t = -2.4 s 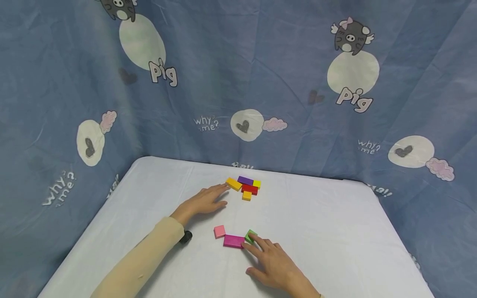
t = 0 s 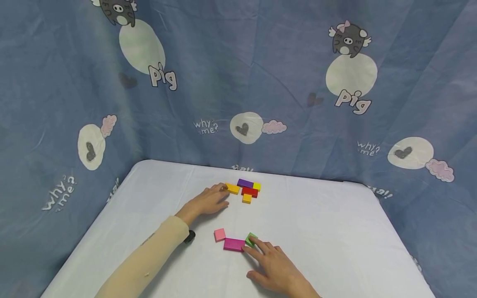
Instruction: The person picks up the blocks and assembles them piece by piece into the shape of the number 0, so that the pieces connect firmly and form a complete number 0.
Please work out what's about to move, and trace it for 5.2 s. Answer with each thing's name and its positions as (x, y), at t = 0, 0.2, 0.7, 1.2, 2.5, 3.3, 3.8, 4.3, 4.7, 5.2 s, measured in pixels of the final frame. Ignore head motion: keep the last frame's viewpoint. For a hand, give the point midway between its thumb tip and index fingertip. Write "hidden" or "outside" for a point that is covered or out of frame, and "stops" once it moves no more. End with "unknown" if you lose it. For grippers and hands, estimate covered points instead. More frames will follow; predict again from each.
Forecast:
long orange-yellow block: (232, 189) (232, 189) (230, 191) (231, 194) (228, 203) (226, 206) (226, 207) (223, 210) stops
left hand: (223, 197) (223, 197) (222, 197) (222, 200) (222, 200) (221, 202) (222, 203) (220, 205) stops

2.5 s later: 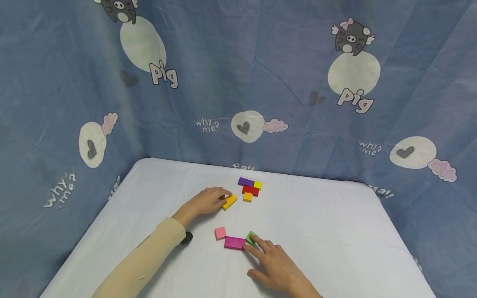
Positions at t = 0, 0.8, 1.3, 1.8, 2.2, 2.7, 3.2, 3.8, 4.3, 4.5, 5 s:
long orange-yellow block: (229, 202) (227, 205) (227, 205) (224, 209) (223, 208) (223, 210) (222, 211) (222, 214) stops
left hand: (222, 199) (222, 200) (222, 202) (220, 204) (219, 204) (218, 205) (218, 206) (217, 209) stops

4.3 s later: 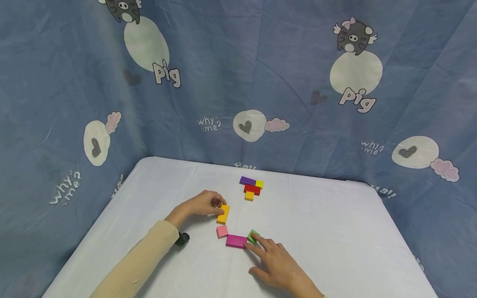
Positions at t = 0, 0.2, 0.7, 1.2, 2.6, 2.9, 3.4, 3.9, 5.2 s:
left hand: (218, 209) (218, 209) (218, 210) (219, 210) (217, 215) (215, 222) (214, 228) (214, 233) unknown

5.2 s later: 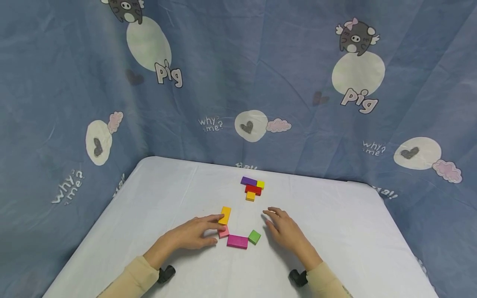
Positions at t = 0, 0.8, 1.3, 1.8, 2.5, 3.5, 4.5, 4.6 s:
long red block: (253, 190) (253, 190) (253, 190) (254, 190) (256, 193) (259, 197) (260, 202) (260, 202)
right hand: (257, 216) (255, 206) (252, 202) stops

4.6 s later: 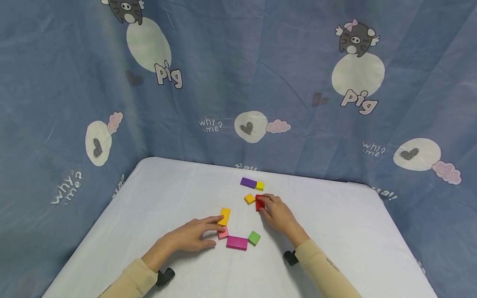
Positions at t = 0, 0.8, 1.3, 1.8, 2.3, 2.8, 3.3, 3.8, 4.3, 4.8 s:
long red block: (260, 203) (260, 205) (260, 206) (260, 208) (260, 210) (259, 213) (258, 216) (258, 218) stops
right hand: (252, 203) (253, 203) (254, 202) (254, 203) (255, 204) (254, 208) (253, 210) stops

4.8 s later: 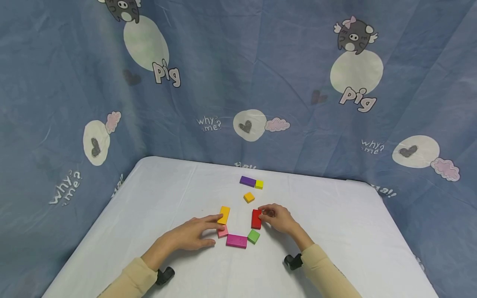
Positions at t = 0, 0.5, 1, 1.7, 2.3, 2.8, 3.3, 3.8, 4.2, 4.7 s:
right hand: (252, 213) (252, 214) (252, 214) (252, 206) (248, 200) (247, 203) (248, 205) stops

